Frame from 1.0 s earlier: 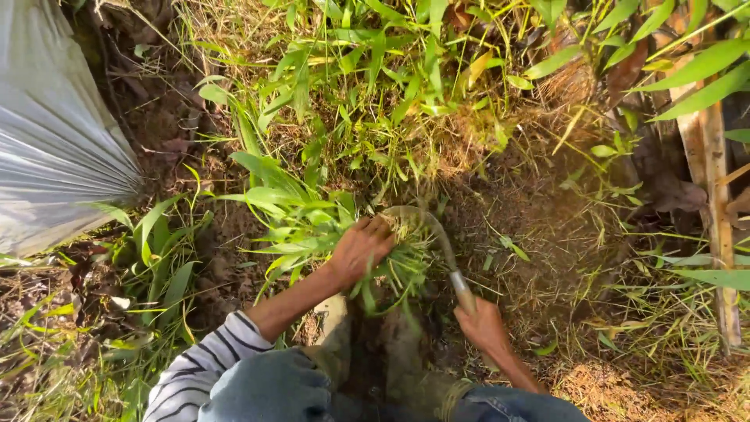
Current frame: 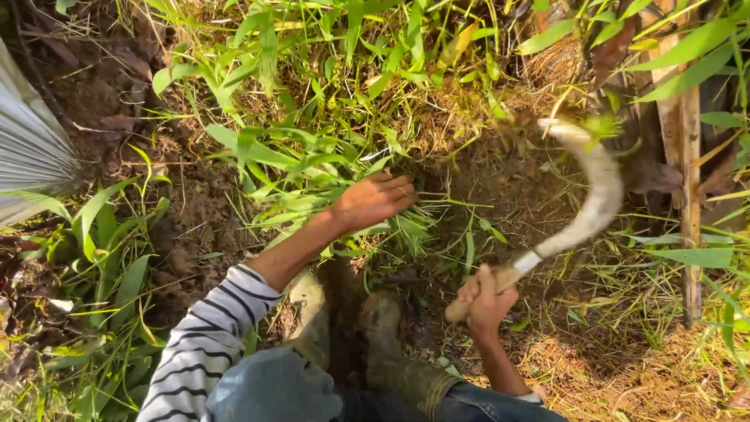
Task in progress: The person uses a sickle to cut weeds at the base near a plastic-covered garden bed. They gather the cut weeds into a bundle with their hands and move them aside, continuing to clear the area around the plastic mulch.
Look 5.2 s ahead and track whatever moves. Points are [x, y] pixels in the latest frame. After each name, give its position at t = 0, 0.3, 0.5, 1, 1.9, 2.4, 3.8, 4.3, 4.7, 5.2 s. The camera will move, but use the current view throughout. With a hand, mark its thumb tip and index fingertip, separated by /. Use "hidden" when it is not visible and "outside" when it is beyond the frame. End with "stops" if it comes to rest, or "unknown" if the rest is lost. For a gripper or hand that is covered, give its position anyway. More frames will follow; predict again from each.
curved sickle with wooden handle: [574, 232] [525, 221] [461, 236] [516, 229] [483, 226] [482, 211] [500, 217] [478, 211] [494, 213] [528, 224]
bundle of green leafy weeds: [330, 197] [325, 200] [322, 202] [313, 200] [308, 206] [303, 200] [361, 183] [355, 175] [349, 176] [347, 172]
left hand: [395, 210]/[408, 203] [394, 213]/[401, 196] [390, 211]/[402, 198] [385, 215]/[398, 201] [373, 210]/[384, 206] [355, 207]/[370, 201] [443, 160]/[448, 150] [423, 136]/[425, 143] [424, 144]/[422, 151] [423, 149]/[418, 153]
right hand: [478, 268]/[472, 280] [467, 273]/[464, 281] [448, 284]/[445, 292] [461, 279]/[458, 286] [449, 278]/[449, 283] [446, 267]/[442, 274] [450, 259]/[447, 266] [443, 254]/[442, 265] [453, 252]/[448, 268] [455, 258]/[449, 271]

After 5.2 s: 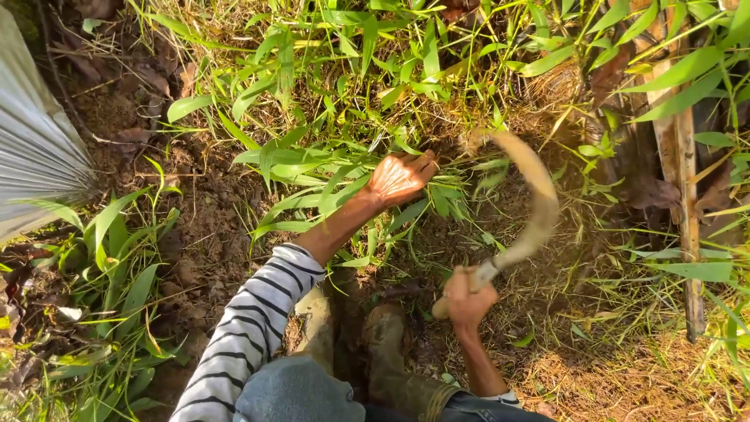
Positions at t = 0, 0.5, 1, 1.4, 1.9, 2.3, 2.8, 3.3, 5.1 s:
curved sickle with wooden handle: [530, 238] [517, 241] [477, 236] [495, 230] [523, 222] [500, 211] [433, 235] [496, 213] [475, 205]
bundle of green leafy weeds: [354, 184] [349, 190] [313, 197] [303, 202] [306, 203] [307, 205] [301, 209] [307, 213] [293, 244]
left hand: [428, 163]/[423, 167] [419, 184]/[415, 186] [378, 202]/[386, 202] [362, 184]/[375, 178] [366, 198]/[371, 198] [367, 209]/[366, 208] [371, 210]/[370, 208] [364, 216]/[376, 199] [340, 264]/[368, 248]
right hand: [458, 271]/[452, 284] [449, 275]/[448, 286] [436, 278]/[437, 290] [437, 273]/[436, 285] [440, 262]/[439, 271] [434, 257]/[432, 265] [412, 279]/[413, 291] [428, 260]/[429, 270] [426, 261]/[430, 270]

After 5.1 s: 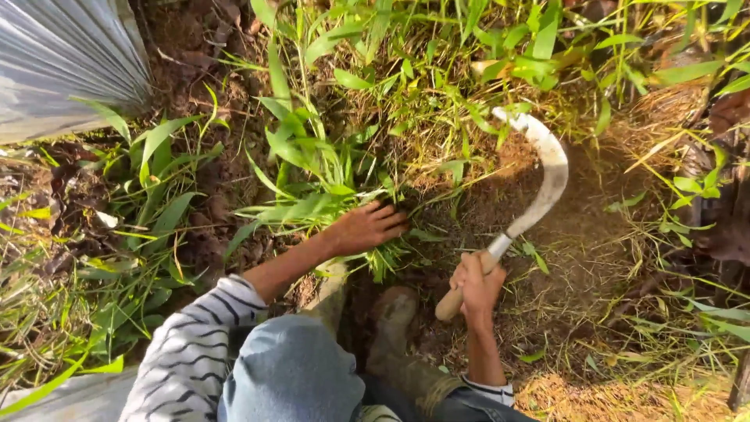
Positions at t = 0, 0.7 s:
curved sickle with wooden handle: [530, 215] [488, 218]
bundle of green leafy weeds: [328, 209] [339, 196]
left hand: [370, 239]/[402, 231] [410, 218]/[431, 211]

